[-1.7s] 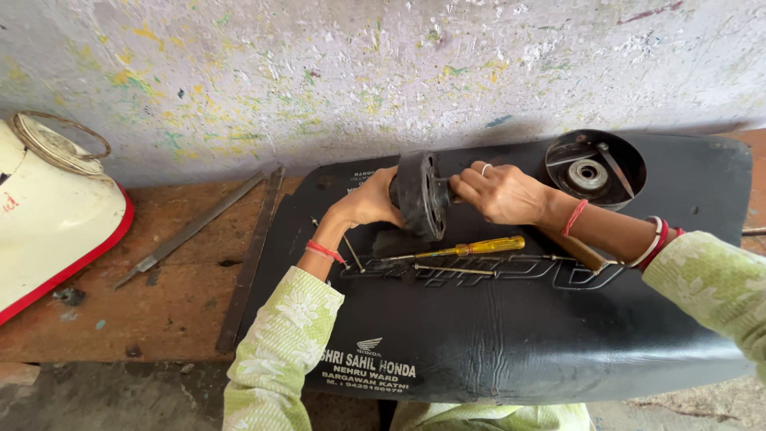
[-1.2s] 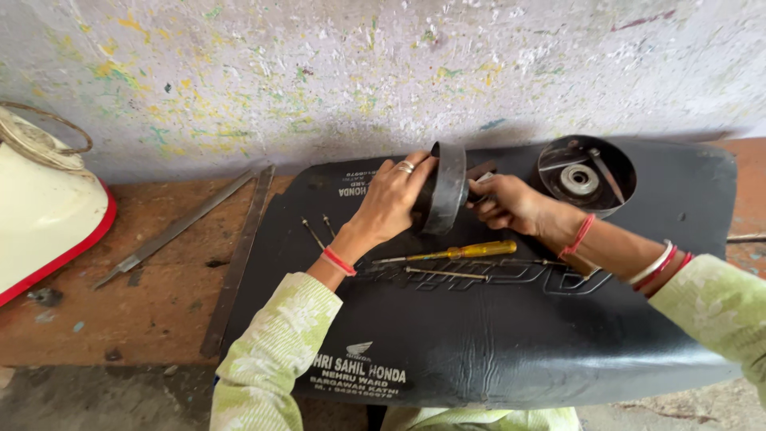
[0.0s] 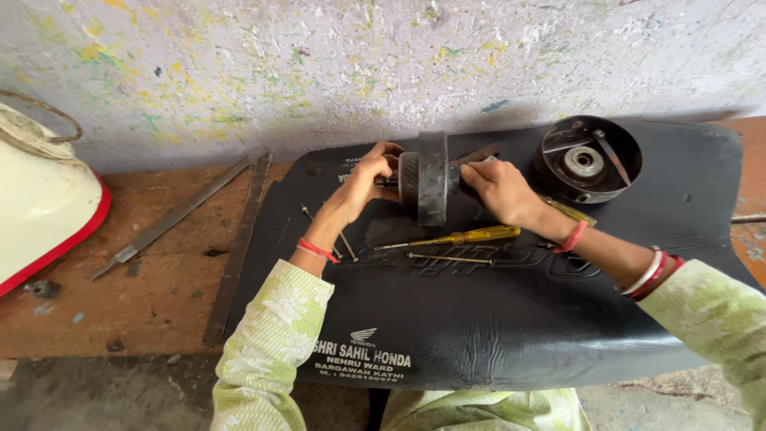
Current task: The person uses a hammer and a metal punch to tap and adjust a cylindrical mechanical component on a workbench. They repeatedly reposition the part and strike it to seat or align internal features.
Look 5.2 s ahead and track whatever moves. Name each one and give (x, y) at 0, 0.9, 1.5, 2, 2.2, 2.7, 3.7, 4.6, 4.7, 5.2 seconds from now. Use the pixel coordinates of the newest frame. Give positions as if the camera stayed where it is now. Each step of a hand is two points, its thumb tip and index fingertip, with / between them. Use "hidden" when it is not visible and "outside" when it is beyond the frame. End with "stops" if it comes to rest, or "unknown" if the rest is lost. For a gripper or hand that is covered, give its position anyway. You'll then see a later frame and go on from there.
dark motor end cover with rotor and shaft: (427, 178) (428, 186) (422, 186) (425, 184) (424, 182) (427, 182) (423, 186) (412, 185) stops
small piece of dark sandpaper: (469, 186) (469, 192) (471, 194) (472, 195) (465, 188) (472, 191) (481, 195) (497, 197) (500, 198) (517, 201)
left hand: (392, 170)/(406, 154) (421, 212)/(421, 169) (412, 180)/(422, 187) (416, 218)/(419, 154) (415, 216)/(417, 155) (417, 218)/(419, 154) (410, 222)/(421, 159) (393, 217)/(405, 166) (392, 216)/(406, 167) (397, 217)/(412, 164)
right hand: (464, 171)/(470, 182) (463, 183)/(468, 202) (481, 193)/(471, 179) (464, 173)/(458, 184) (458, 175)/(458, 163) (465, 183)/(465, 175) (475, 175)/(481, 203) (469, 201)/(472, 160) (449, 211)/(450, 153) (439, 203)/(442, 162)

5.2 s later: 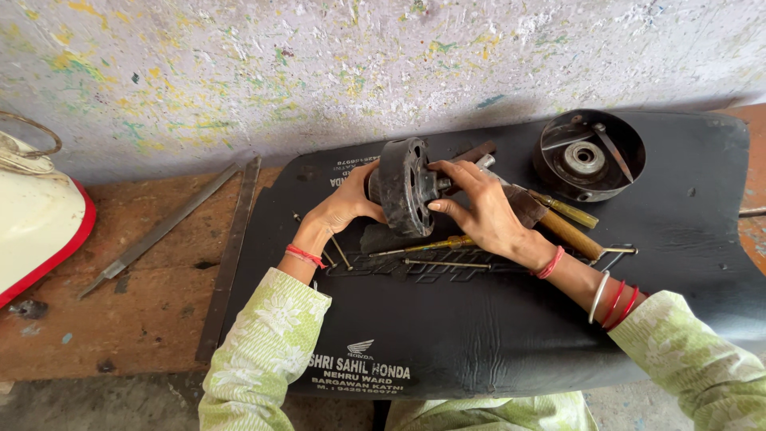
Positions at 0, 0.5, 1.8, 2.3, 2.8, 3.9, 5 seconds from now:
hammer with wooden handle: (539, 211) (539, 211) (533, 214) (529, 200) (498, 222) (506, 212) (516, 217)
long thin metal bolt: (598, 249) (598, 249) (601, 295) (551, 300) stops
left hand: (389, 223)/(403, 166) (390, 226)/(401, 163) (384, 224)/(389, 167) (394, 216)/(398, 165) (400, 210)/(397, 161) (393, 207)/(394, 161) (393, 209)/(397, 163)
right hand: (432, 207)/(434, 165) (441, 210)/(441, 166) (539, 253)/(551, 220) (523, 223)/(523, 197) (498, 249)/(506, 209) (505, 244)/(517, 203) (510, 244)/(528, 205)

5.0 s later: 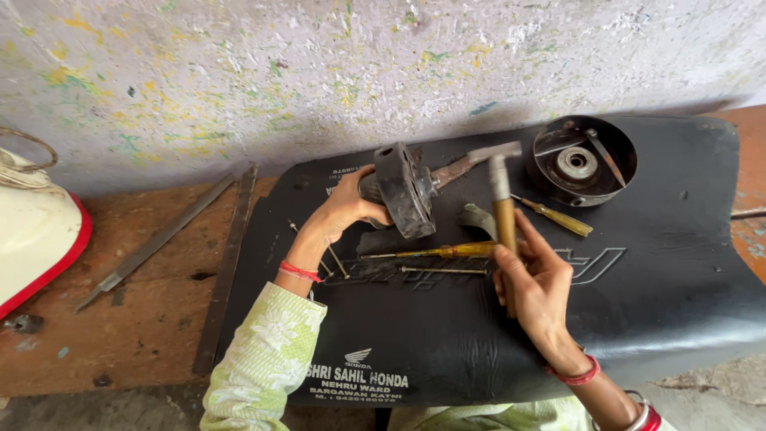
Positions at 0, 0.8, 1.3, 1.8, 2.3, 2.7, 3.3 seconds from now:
hammer with wooden handle: (505, 224) (512, 222) (474, 235) (518, 200) (512, 211) stops
left hand: (386, 217)/(389, 172) (386, 219)/(389, 171) (384, 218)/(385, 170) (387, 222)/(386, 177) (388, 222)/(386, 177) (391, 230)/(398, 179) (375, 195)/(390, 201)
right hand: (500, 250)/(518, 211) (502, 250)/(523, 209) (475, 269)/(486, 224) (516, 225)/(520, 187) (433, 231)/(437, 150) (412, 250)/(417, 140) (410, 257)/(416, 153)

